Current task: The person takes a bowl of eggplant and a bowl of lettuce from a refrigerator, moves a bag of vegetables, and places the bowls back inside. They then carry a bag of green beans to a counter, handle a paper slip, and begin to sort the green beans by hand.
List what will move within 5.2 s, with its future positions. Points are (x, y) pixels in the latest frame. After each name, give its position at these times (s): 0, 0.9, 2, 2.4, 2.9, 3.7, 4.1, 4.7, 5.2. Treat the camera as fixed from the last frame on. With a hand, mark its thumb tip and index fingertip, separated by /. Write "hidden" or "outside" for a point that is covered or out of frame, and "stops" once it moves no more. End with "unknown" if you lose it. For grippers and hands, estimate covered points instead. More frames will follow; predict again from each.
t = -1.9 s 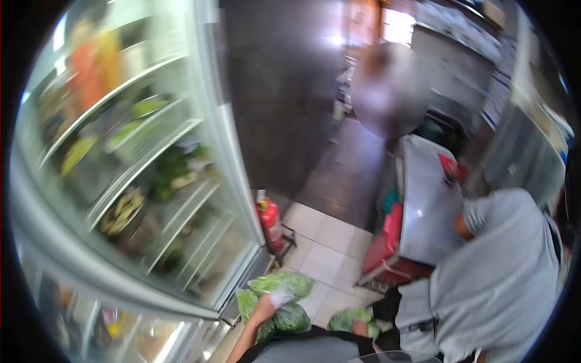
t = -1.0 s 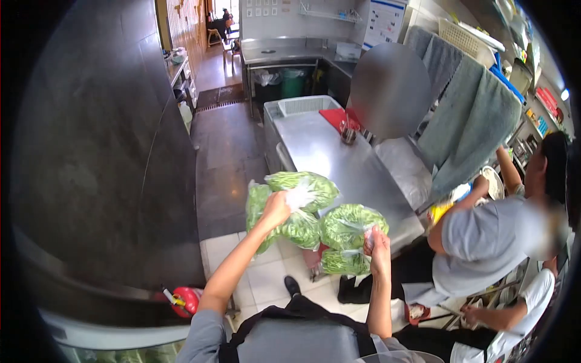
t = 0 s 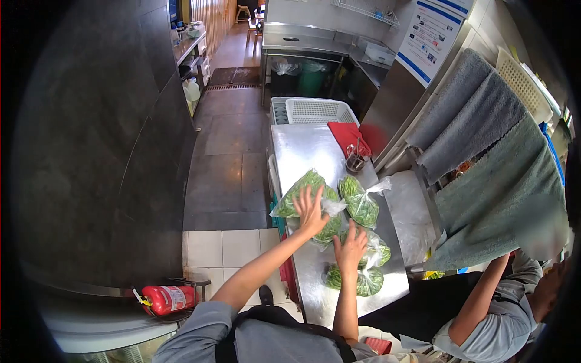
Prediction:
left hand: (326, 212)/(323, 186) (77, 264)/(48, 272) unknown
right hand: (336, 240)/(353, 223) (255, 287)/(252, 283) outside outside outside unknown

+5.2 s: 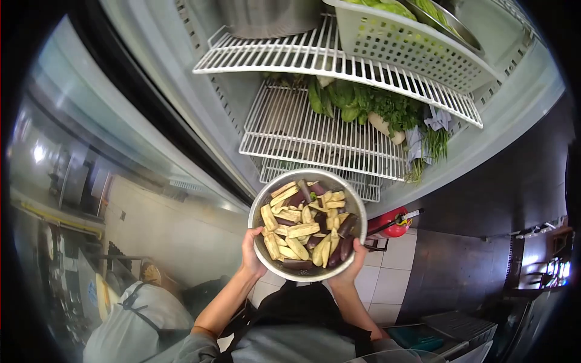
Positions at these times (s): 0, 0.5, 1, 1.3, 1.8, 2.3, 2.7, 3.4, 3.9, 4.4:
steel bowl of cut eggplant stacked on a pot: (307, 225) (297, 217) (319, 233) (312, 233) (290, 133) (292, 106) (271, 105) stops
steel pot of shredded lettuce: (270, 14) (270, 14) (270, 14) (270, 14) (270, 14) (270, 14) (270, 14) outside (237, 72) (254, 215)
left hand: (258, 227)/(276, 221) (251, 219)/(266, 213) (262, 235)/(284, 227) (232, 235)/(264, 212) (219, 135)/(246, 116) (235, 102)/(242, 93) unknown
right hand: (359, 239)/(347, 257) (340, 233)/(331, 248) (373, 259)/(356, 273) (393, 257)/(370, 277) (367, 130)/(361, 160) (361, 90)/(346, 101) (285, 97)/(297, 40) outside (213, 149)/(255, 117) (276, 302)/(276, 291)

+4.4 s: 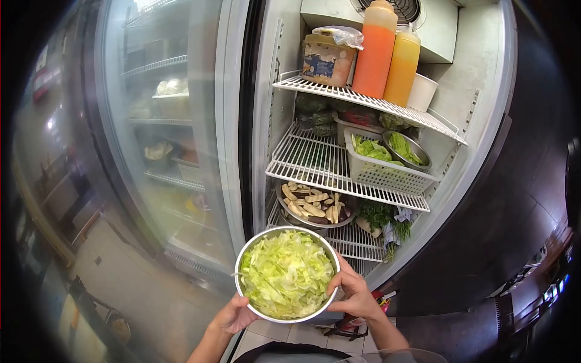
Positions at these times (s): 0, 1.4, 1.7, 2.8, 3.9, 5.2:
steel pot of shredded lettuce: (287, 274) (279, 274) (278, 273) (281, 278) (278, 276) (266, 273)
clear bag of green vegetables: (315, 121) (321, 116) (311, 138) (319, 152) (323, 145) (332, 145)
clear bag of dark greens: (310, 103) hidden hidden (306, 114) (296, 131) (296, 131)
left hand: (245, 297)/(263, 281) (237, 290)/(257, 275) (238, 291)/(262, 274) (241, 290)/(258, 284) (236, 288)/(263, 277) (228, 289)/(256, 273)
right hand: (323, 306)/(327, 294) (314, 120)/(314, 116) (303, 163)/(303, 156) (308, 93)/(310, 86) (322, 162)/(316, 133) (327, 244)/(318, 235)

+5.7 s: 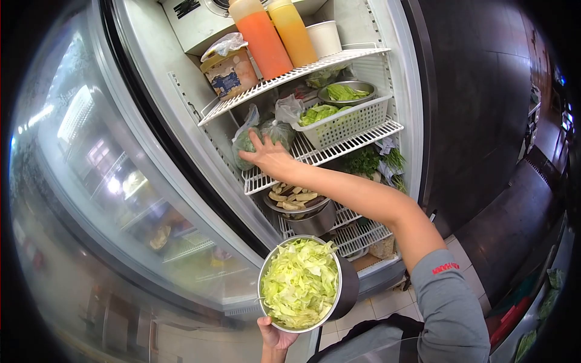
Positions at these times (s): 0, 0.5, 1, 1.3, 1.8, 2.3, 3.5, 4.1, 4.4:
steel pot of shredded lettuce: (304, 284) (306, 285) (309, 284) (313, 285) (312, 284) (304, 283) (259, 158) (259, 144) (259, 144)
clear bag of green vegetables: (279, 135) (279, 135) (279, 135) (268, 131) (261, 119) (250, 130) hidden hidden hidden
clear bag of dark greens: (246, 145) (240, 125) (246, 120) (243, 128) (243, 128) (243, 128) hidden hidden hidden
left hand: (269, 318)/(289, 290) (267, 317)/(285, 290) (271, 316)/(290, 294) (272, 316)/(292, 295) (270, 315)/(289, 294) (266, 315)/(284, 291) (189, 344)/(179, 337) (259, 224)/(271, 221) (261, 198)/(275, 191)
right hand: (257, 160)/(244, 153) (238, 134)/(236, 132) (251, 142)/(243, 135) (277, 147)/(261, 144) (247, 109)/(240, 105) (338, 295)/(324, 270) (257, 142)/(267, 108) (348, 167)/(331, 180) (344, 159)/(339, 182)

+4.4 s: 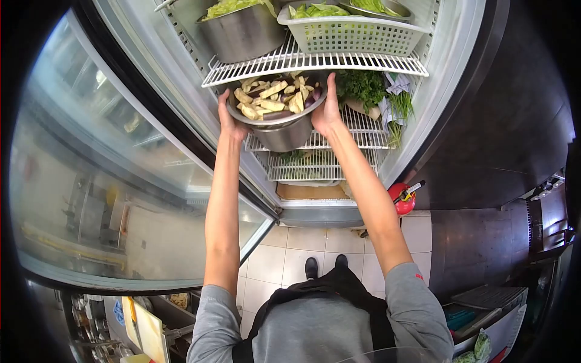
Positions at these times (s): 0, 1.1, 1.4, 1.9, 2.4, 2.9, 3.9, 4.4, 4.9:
steel bowl of cut eggplant stacked on a pot: (275, 98) (315, 175) (327, 160) (322, 159) (323, 159) (323, 159) (322, 161) (323, 160) (318, 166)
left hand: (226, 90)/(248, 85) (276, 175)/(291, 168) (289, 153)/(301, 149) (301, 159)/(317, 156) stops
right hand: (337, 73)/(322, 97) (356, 165)/(352, 180) (364, 144)/(357, 151) (352, 179)/(352, 193) (293, 61)/(299, 57) (304, 53)/(308, 49) (284, 72)/(285, 68) (322, 80)/(321, 74) (321, 124)/(311, 106)

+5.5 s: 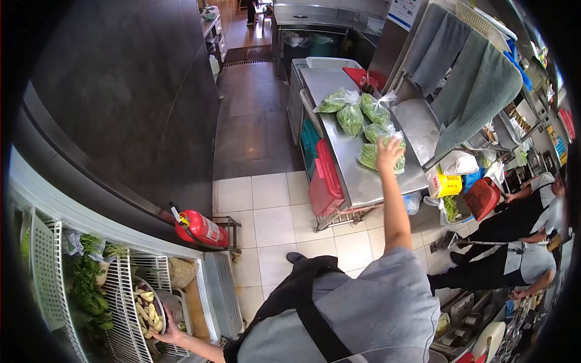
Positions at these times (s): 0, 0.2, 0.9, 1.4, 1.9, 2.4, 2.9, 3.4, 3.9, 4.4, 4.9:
small clear bag of green beans: (376, 159) (374, 154) (264, 183) (181, 308) outside hidden hidden hidden hidden hidden hidden
plump clear bag of green beans: (381, 134) (381, 134) (381, 134) (314, 177) (189, 256) hidden hidden hidden hidden hidden hidden
oblong clear bag of green beans: (350, 119) (350, 119) (350, 119) (350, 119) (350, 119) (350, 119) (350, 119) (350, 119) (342, 116) (365, 116) (196, 181)
left hand: (149, 328)/(162, 314) (151, 331)/(170, 317) (288, 218)/(245, 201) (216, 335)/(190, 312) outside (99, 341)/(94, 344) (99, 339)/(92, 340) unknown
right hand: (378, 154)/(378, 137) (386, 170)/(385, 148) (329, 191)/(316, 166) (315, 165)/(311, 143) (212, 236)/(204, 240) (91, 334)/(84, 331) (89, 332)/(82, 328) (206, 164)/(203, 162) (331, 123)/(345, 103) (377, 120)/(368, 115) (240, 159)/(228, 165)

